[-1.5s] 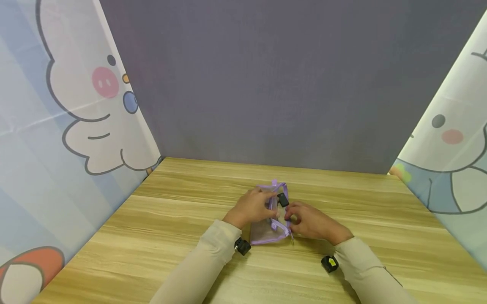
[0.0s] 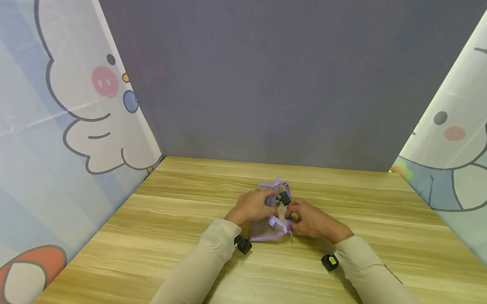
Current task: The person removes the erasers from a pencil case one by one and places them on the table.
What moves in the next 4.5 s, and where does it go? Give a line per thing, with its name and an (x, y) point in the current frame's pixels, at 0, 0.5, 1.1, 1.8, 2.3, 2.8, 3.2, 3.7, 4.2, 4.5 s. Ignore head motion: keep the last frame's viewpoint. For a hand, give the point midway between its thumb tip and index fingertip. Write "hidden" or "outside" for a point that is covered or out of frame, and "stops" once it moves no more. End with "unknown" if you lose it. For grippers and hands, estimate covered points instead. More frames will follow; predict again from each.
left hand: (278, 205) (271, 201) (268, 200) (272, 201) (272, 201) (273, 199) (274, 201) (280, 206) stops
right hand: (290, 227) (289, 227) (290, 226) (292, 225) (293, 225) (292, 224) (292, 222) (296, 219) (294, 210) (291, 208)

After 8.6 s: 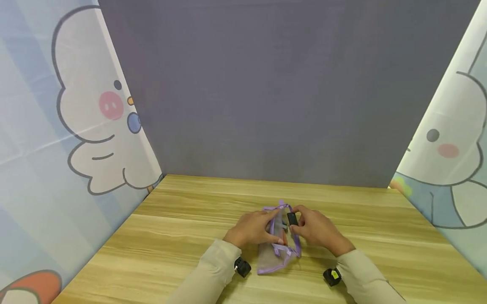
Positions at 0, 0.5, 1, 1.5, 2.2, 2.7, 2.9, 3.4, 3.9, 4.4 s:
black eraser: (292, 219) (295, 218) (298, 217) (302, 214) (304, 214) (312, 213) (314, 213) (317, 211) (320, 209) (323, 208)
right hand: (293, 223) (296, 223) (300, 221) (303, 219) (305, 217) (314, 218) (316, 217) (320, 214) (323, 213) (325, 212)

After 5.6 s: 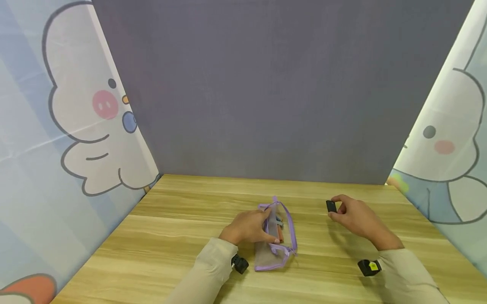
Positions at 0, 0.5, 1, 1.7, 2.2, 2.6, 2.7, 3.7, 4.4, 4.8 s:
black eraser: (331, 206) (337, 208) (340, 211) (342, 214) (342, 214) (344, 216) (344, 217) (344, 222) stops
right hand: (333, 212) (340, 213) (343, 217) (345, 219) (345, 221) (347, 223) (348, 223) (349, 227) stops

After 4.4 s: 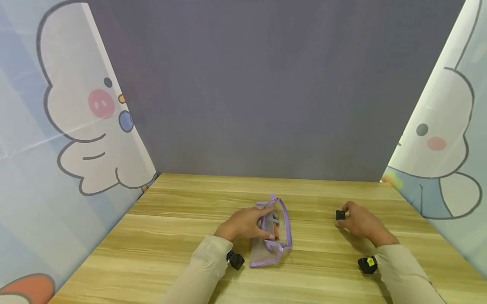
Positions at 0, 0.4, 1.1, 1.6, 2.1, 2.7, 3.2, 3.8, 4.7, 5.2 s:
right hand: (345, 221) (345, 221) (346, 219) (346, 219) (342, 217) (328, 216) (317, 219) (309, 222) (289, 225) (284, 224)

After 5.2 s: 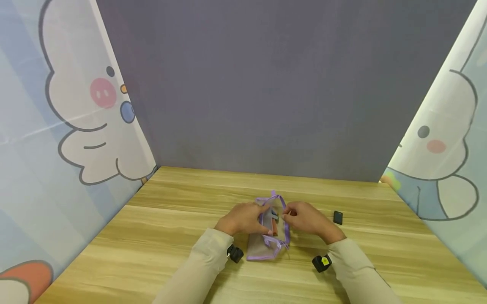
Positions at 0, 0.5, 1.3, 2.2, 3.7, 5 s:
right hand: (283, 221) (282, 223) (279, 228) (274, 230) (282, 234) (280, 237)

